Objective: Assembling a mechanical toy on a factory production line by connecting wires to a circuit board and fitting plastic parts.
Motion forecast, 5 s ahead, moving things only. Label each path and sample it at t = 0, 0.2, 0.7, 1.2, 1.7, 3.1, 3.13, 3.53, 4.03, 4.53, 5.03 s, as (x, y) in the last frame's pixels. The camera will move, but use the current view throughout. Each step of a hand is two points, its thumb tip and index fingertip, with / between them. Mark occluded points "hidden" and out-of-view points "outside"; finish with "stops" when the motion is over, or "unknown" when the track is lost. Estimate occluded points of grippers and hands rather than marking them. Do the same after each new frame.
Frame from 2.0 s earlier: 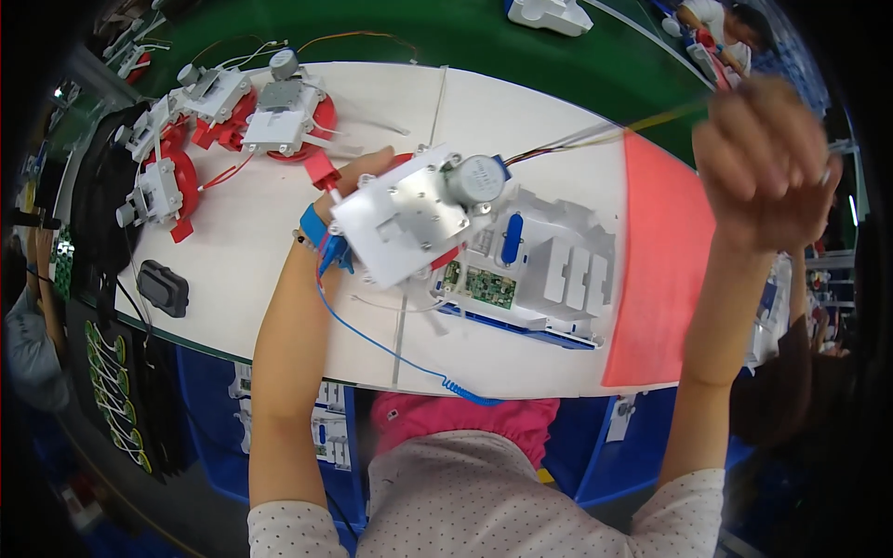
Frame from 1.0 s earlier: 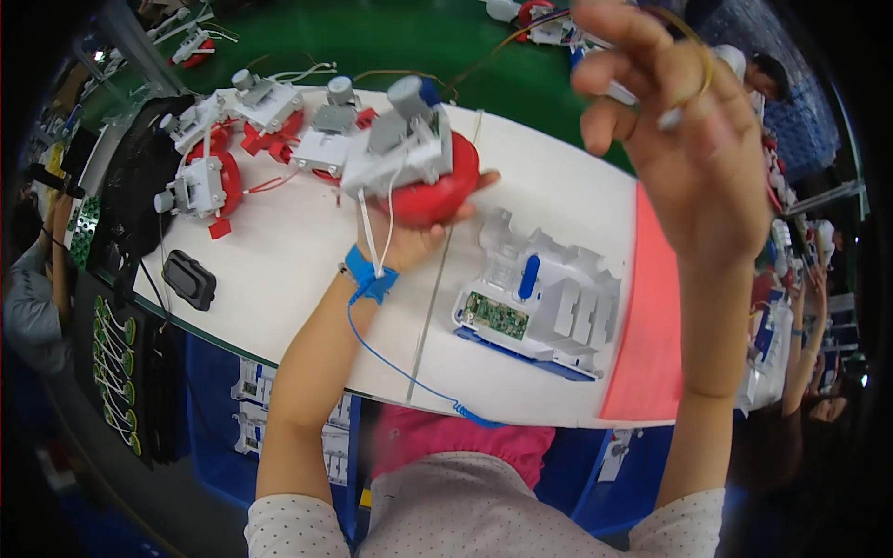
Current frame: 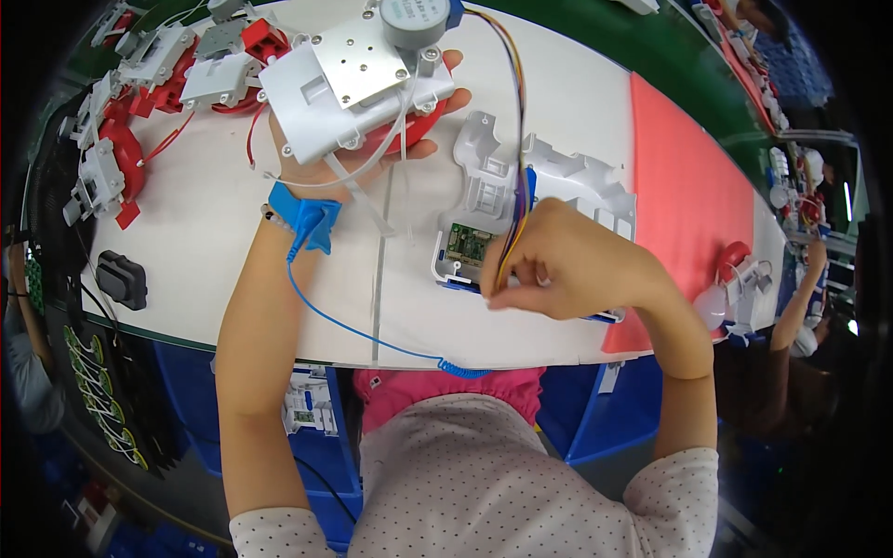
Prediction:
red and white toy motor assembly with wires: (357, 81) (352, 84) (370, 94) (380, 97) (406, 96) (425, 106) (419, 106) (383, 104) (398, 94) (401, 115) (406, 131)
white and blue toy housing with circuit board: (537, 223) (537, 223) (537, 223) (535, 223) (537, 225) (564, 254) (559, 251) (549, 258) (551, 253) (553, 249) (532, 262)
left hand: (341, 80)/(419, 43) (280, 74)/(411, 47) (369, 77)/(420, 56) (317, 69)/(389, 53) (322, 67)/(388, 45) (317, 65)/(409, 44) (318, 64)/(408, 40) (319, 74)/(384, 53) (340, 56)/(408, 45) (333, 78)/(405, 65) (339, 77)/(428, 77)
right hand: (500, 313)/(506, 301) (479, 271)/(486, 266) (472, 266)/(483, 258) (471, 261)/(484, 253) (470, 261)/(482, 256) (466, 263)/(470, 247) (468, 264)/(472, 245) (450, 254)/(436, 200) (450, 211)/(464, 189) (445, 229)/(447, 201) (448, 284)/(430, 260)

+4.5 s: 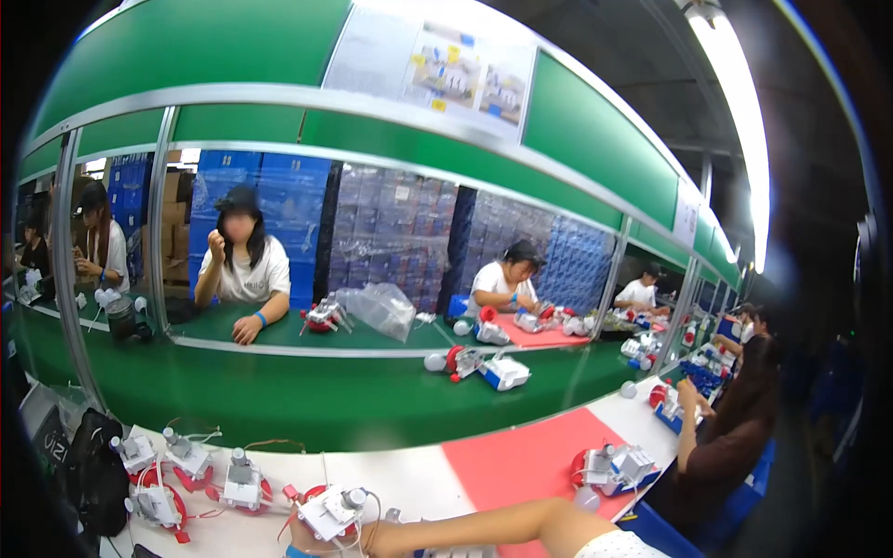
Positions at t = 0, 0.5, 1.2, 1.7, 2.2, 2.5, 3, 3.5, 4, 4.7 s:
red and white toy motor assembly with wires: (331, 512) (336, 518) (357, 516) (323, 511) (316, 514) (321, 518) (322, 516) (332, 510) (341, 510) (345, 511)
white and blue toy housing with circuit board: (458, 552) outside (455, 557) (430, 557) stops
left hand: (291, 495)/(324, 486) (296, 495)/(337, 491) (315, 502)/(346, 494) (286, 495)/(313, 491) (263, 502)/(297, 494) (260, 504)/(296, 495) (260, 505)/(298, 493) (295, 490)/(330, 484) (294, 495)/(331, 483) (307, 495)/(336, 488)
right hand: outside/(378, 554) outside outside outside outside outside outside outside outside outside

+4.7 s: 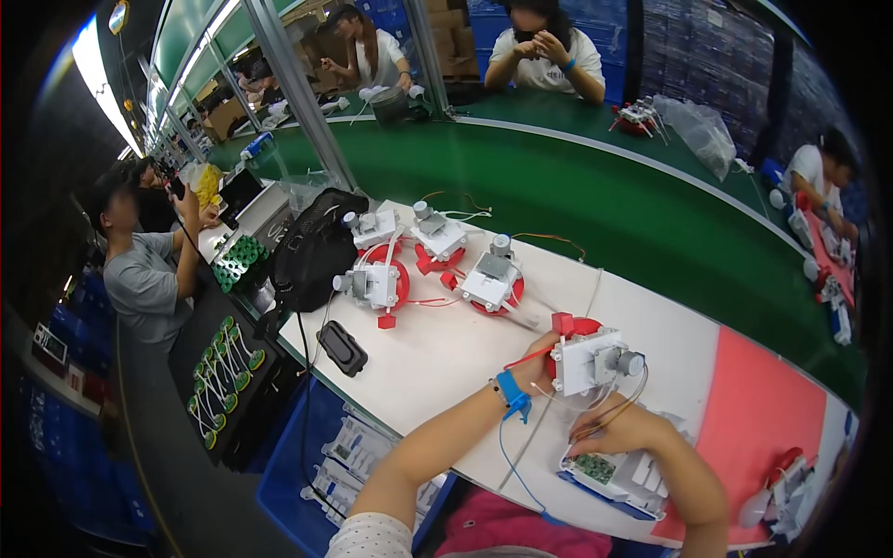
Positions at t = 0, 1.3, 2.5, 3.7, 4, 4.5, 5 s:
right hand: (573, 458)/(577, 440) (572, 457)/(579, 440) (568, 459)/(573, 438) (567, 460)/(570, 435) (573, 450)/(574, 429) (619, 497)/(641, 438) (624, 486)/(631, 452)

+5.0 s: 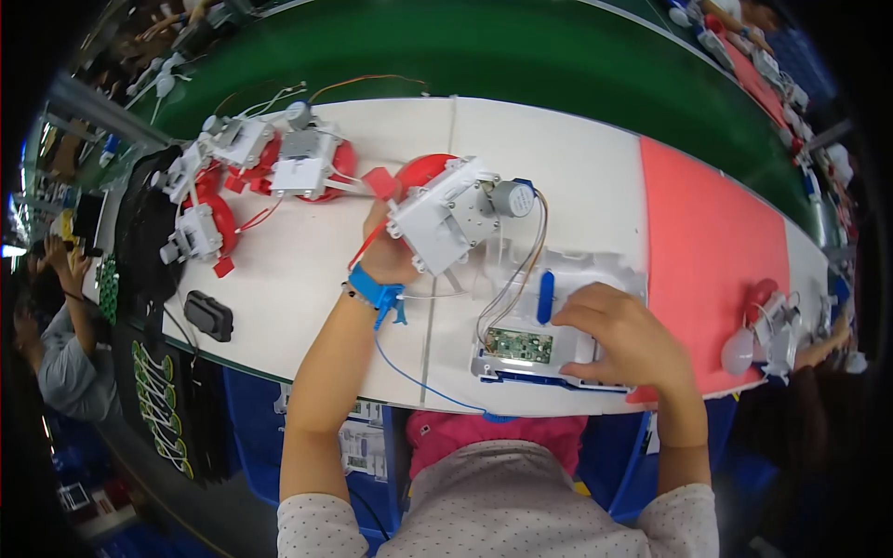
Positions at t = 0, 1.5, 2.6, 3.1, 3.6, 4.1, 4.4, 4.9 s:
red and white toy motor assembly with wires: (446, 212) (434, 209) (425, 214) (432, 207) (454, 216) (459, 214) stops
white and blue toy housing with circuit board: (561, 315) (552, 282) stops
left hand: (387, 177)/(454, 167) (373, 190)/(417, 168) (335, 193)/(399, 156) (354, 188)/(408, 164) (380, 199)/(414, 176) (390, 210)/(418, 185) (389, 206)/(428, 185) (409, 212)/(439, 181)
right hand: (573, 366)/(567, 321) (511, 271)/(521, 251) (514, 340)/(497, 338) (514, 316)/(519, 310) (510, 324)/(516, 317) (507, 324)/(513, 318) (516, 325)/(519, 320) (515, 325)/(515, 323)

